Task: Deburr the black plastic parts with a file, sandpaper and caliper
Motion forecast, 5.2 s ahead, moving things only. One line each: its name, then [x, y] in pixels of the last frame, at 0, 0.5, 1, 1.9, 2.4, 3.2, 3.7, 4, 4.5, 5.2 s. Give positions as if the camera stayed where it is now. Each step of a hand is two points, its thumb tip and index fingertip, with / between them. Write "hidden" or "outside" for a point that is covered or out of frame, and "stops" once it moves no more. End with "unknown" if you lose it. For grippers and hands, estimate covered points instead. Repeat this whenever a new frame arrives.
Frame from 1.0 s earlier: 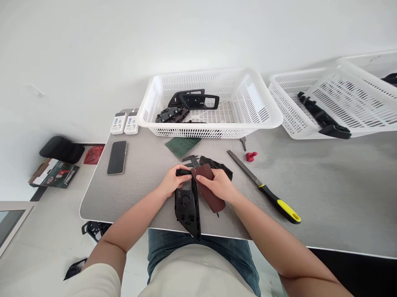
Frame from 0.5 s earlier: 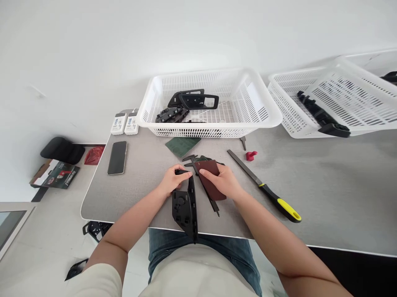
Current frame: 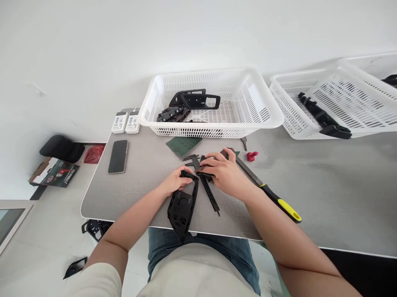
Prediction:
black plastic handle housing: [183, 205] [181, 207] [181, 205] [183, 207] [182, 207] [183, 207] [185, 205] [186, 205] [185, 205] [191, 200]
reddish-brown sandpaper sheet: [214, 167] [214, 169] [214, 168] [210, 163] [208, 162] [213, 164] [211, 163] [213, 162] [214, 159] [217, 166]
left hand: [195, 180]/[192, 173] [196, 183]/[192, 175] [194, 174]/[188, 173] [183, 158]/[195, 174] [181, 158]/[193, 176] [199, 178]/[194, 177] [194, 170]/[198, 174] [199, 181]/[199, 177] [199, 182]/[198, 180] [191, 169]/[194, 165]
right hand: [214, 171]/[199, 174] [211, 176]/[197, 179] [214, 169]/[202, 171] [206, 172]/[192, 174] [203, 173]/[191, 177] [208, 164]/[195, 165] [205, 165]/[195, 169] [205, 169]/[195, 173] [204, 169]/[196, 174] [209, 162]/[200, 162]

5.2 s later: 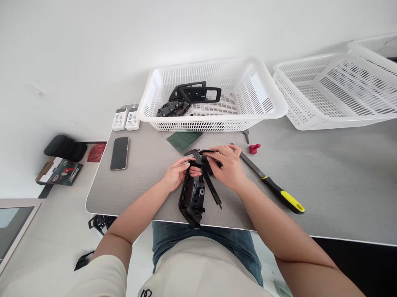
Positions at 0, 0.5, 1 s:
black plastic handle housing: [192, 195] [198, 196] [202, 196]
reddish-brown sandpaper sheet: [218, 160] [217, 183] [220, 184]
black caliper: [207, 177] [199, 159] [200, 158]
left hand: [192, 163]/[195, 160] [198, 173]/[197, 161] [196, 166]/[194, 161]
right hand: [210, 156]/[201, 156] [202, 169]/[196, 170] [204, 165]/[198, 165]

